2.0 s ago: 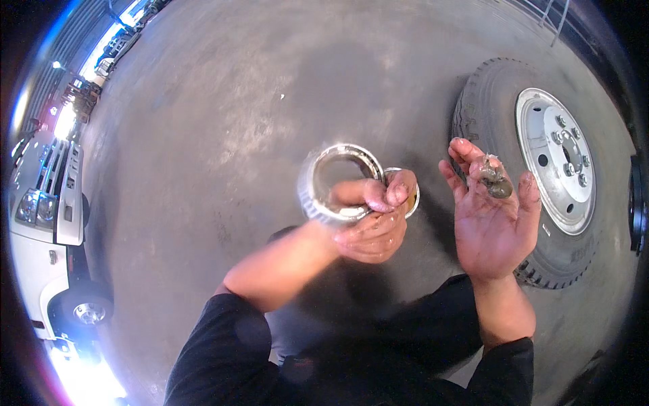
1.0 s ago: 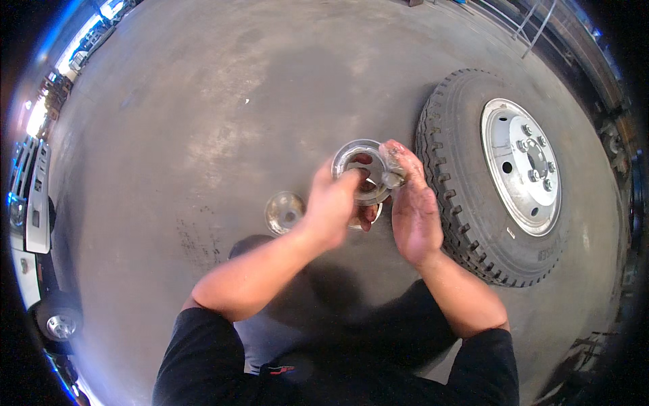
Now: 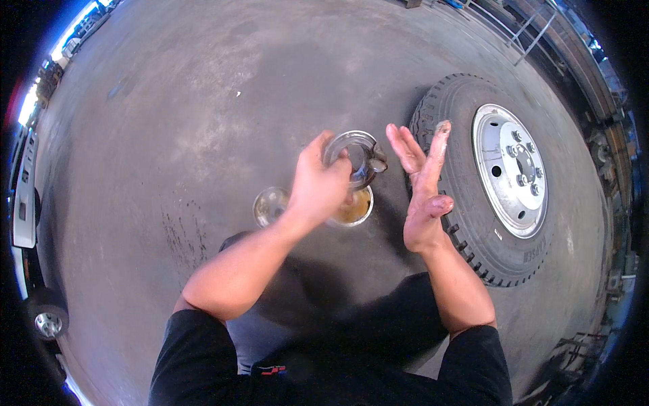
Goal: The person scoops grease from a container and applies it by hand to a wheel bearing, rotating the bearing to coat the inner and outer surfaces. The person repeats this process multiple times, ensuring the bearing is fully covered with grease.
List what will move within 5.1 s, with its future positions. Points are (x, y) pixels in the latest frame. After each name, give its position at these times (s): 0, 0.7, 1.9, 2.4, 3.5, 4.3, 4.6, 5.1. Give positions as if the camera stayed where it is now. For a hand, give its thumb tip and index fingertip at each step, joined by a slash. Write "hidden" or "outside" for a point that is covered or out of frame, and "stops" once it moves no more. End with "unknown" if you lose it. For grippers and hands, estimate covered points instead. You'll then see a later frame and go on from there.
steel tapered roller wheel bearing: (353, 160) (389, 192) (388, 197) (380, 185) (371, 179) (384, 195) (380, 189) (378, 181)
left hand: (344, 163)/(343, 154) (387, 188)/(389, 178) (388, 192)/(391, 186) (378, 188)/(380, 171) (366, 176)/(379, 187) (379, 191)/(382, 180) (377, 192)/(379, 180) (375, 185)/(387, 174)
right hand: (449, 195)/(438, 121) (435, 134)/(385, 134) (442, 134)/(392, 134) (431, 137)/(374, 139) (405, 226)/(395, 157) (436, 134)/(385, 130) (471, 139)/(402, 107) (478, 170)/(409, 113)

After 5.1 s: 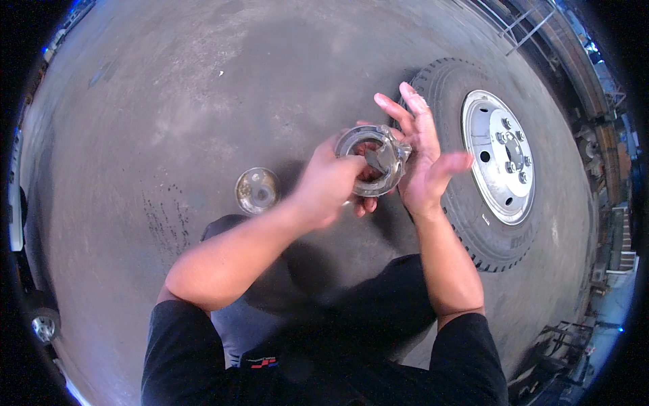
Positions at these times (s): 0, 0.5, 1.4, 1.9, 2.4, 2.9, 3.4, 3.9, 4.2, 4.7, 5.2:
steel tapered roller wheel bearing: (369, 160) (372, 174) (370, 172) (368, 159) (360, 160) (370, 169) (334, 132) (326, 138) (288, 125) (267, 151) (290, 141)
left hand: (365, 164)/(378, 154) (366, 174)/(372, 158) (367, 170)/(371, 155) (368, 162)/(367, 143) (355, 159)/(360, 139) (369, 174)/(381, 156) (331, 129)/(343, 123) (327, 140)/(334, 131) (320, 109)/(331, 106) (293, 144)/(308, 135) (315, 134)/(340, 129)
right hand: (478, 153)/(403, 92) (438, 114)/(380, 103) (425, 113)/(374, 113) (452, 133)/(403, 100) (395, 180)/(373, 162) (437, 119)/(369, 135) (459, 159)/(410, 125) (436, 149)/(413, 110) (439, 150)/(421, 109) (393, 158)/(399, 113) (402, 153)/(391, 110)

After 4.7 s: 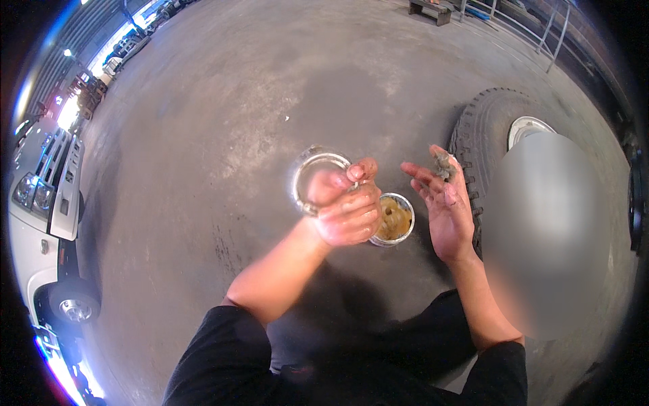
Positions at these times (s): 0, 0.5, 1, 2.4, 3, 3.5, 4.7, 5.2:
steel tapered roller wheel bearing: (322, 183) (344, 178) (349, 181) (393, 182) (395, 185) (408, 209) (413, 208) (408, 190)
left hand: (342, 178)/(351, 171) (364, 172)/(382, 168) (368, 171)/(385, 174) (391, 185)/(389, 178) (391, 188)/(389, 174) (408, 197)/(415, 186) (410, 201)/(419, 187) (405, 196)/(403, 183)
right hand: (428, 190)/(436, 150) (434, 184)/(428, 148) (433, 186)/(428, 153) (432, 181)/(415, 157) (471, 183)/(424, 147) (457, 146)/(413, 147) (460, 141)/(416, 140) (455, 148)/(403, 143)

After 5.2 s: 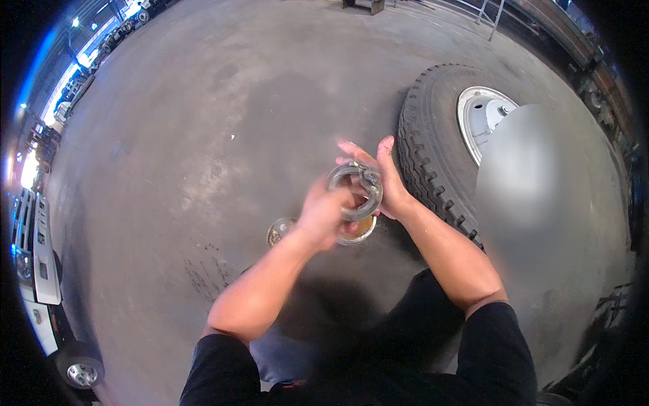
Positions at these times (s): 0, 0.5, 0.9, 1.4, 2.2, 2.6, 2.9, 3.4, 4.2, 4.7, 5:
steel tapered roller wheel bearing: (355, 192) (364, 201) (358, 199) (356, 202) (361, 195) (349, 193) (358, 203) (357, 196) (347, 201) (343, 182) (348, 190)
left hand: (353, 198)/(349, 185) (361, 199)/(365, 189) (357, 202)/(353, 190) (352, 201)/(358, 180) (359, 197)/(360, 178) (344, 191)/(341, 179) (357, 202)/(363, 181) (356, 198)/(358, 180) (348, 205)/(349, 194) (336, 180)/(351, 184) (334, 191)/(350, 194)
right hand: (397, 137)/(343, 143) (392, 134)/(356, 144) (413, 127)/(348, 125) (399, 134)/(347, 147) (390, 141)/(341, 158) (415, 153)/(365, 141) (383, 137)/(354, 147) (401, 132)/(344, 133) (337, 211)/(352, 202) (398, 173)/(372, 133) (358, 201)/(354, 160)

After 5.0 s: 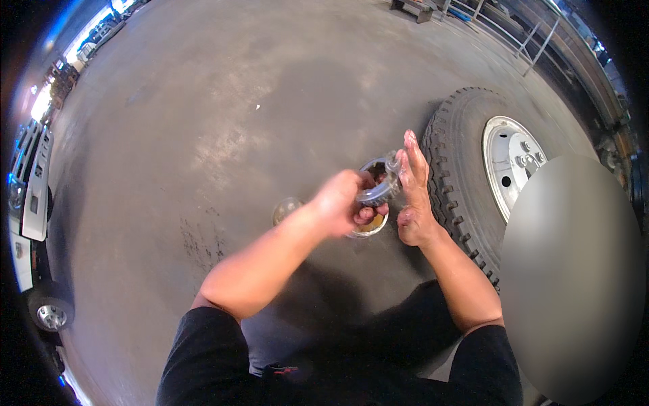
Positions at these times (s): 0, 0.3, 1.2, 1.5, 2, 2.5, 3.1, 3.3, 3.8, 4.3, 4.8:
steel tapered roller wheel bearing: (378, 182) (371, 170) (384, 195) (383, 196) (385, 191) (397, 216) (388, 200) (387, 191) (395, 211) (387, 193) (371, 191)
left hand: (364, 179)/(379, 186) (368, 174)/(374, 168) (382, 200)/(388, 187) (382, 201)/(390, 187) (380, 192)/(386, 175) (393, 218)/(401, 201) (388, 205)/(398, 189) (386, 196)/(395, 179) (391, 209)/(401, 197) (384, 196)/(389, 179) (369, 188)/(371, 177)
right hand: (389, 193)/(398, 153) (459, 172)/(418, 143) (467, 138)/(395, 115) (434, 154)/(375, 137) (445, 146)/(391, 139) (443, 138)/(380, 135) (447, 183)/(392, 136) (465, 159)/(400, 130) (433, 134)/(386, 147) (431, 152)/(390, 149) (382, 208)/(383, 196)

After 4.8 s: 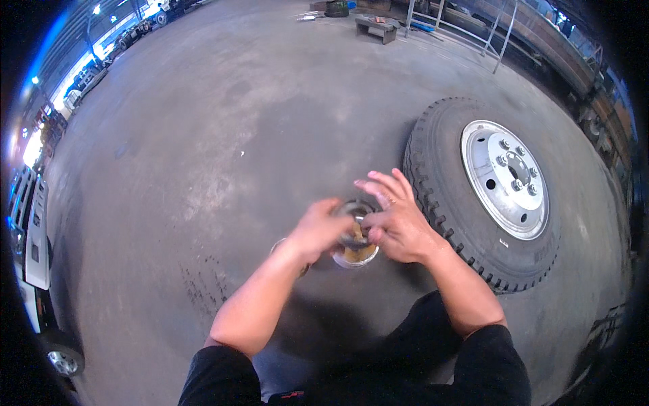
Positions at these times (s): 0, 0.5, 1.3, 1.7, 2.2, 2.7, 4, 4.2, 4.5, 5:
steel tapered roller wheel bearing: (356, 223) (356, 212) (369, 231) (372, 234) (365, 223) (361, 228) (305, 236) (311, 241) (305, 247) (304, 239)
left hand: (353, 221)/(354, 210) (348, 211)/(364, 213) (370, 227)/(370, 202) (374, 234)/(377, 217) (364, 227)/(369, 206) (360, 228)/(361, 210) (336, 237)/(352, 235) (341, 250)/(365, 249) (330, 257)/(361, 259) (337, 209)/(357, 224)
right hand: (365, 238)/(367, 226) (385, 226)/(371, 176) (395, 175)/(365, 181) (441, 166)/(377, 157) (413, 177)/(361, 178) (369, 248)/(376, 228) (473, 188)/(436, 198) (475, 190)/(440, 199) (469, 192)/(435, 205) (468, 189)/(420, 186)

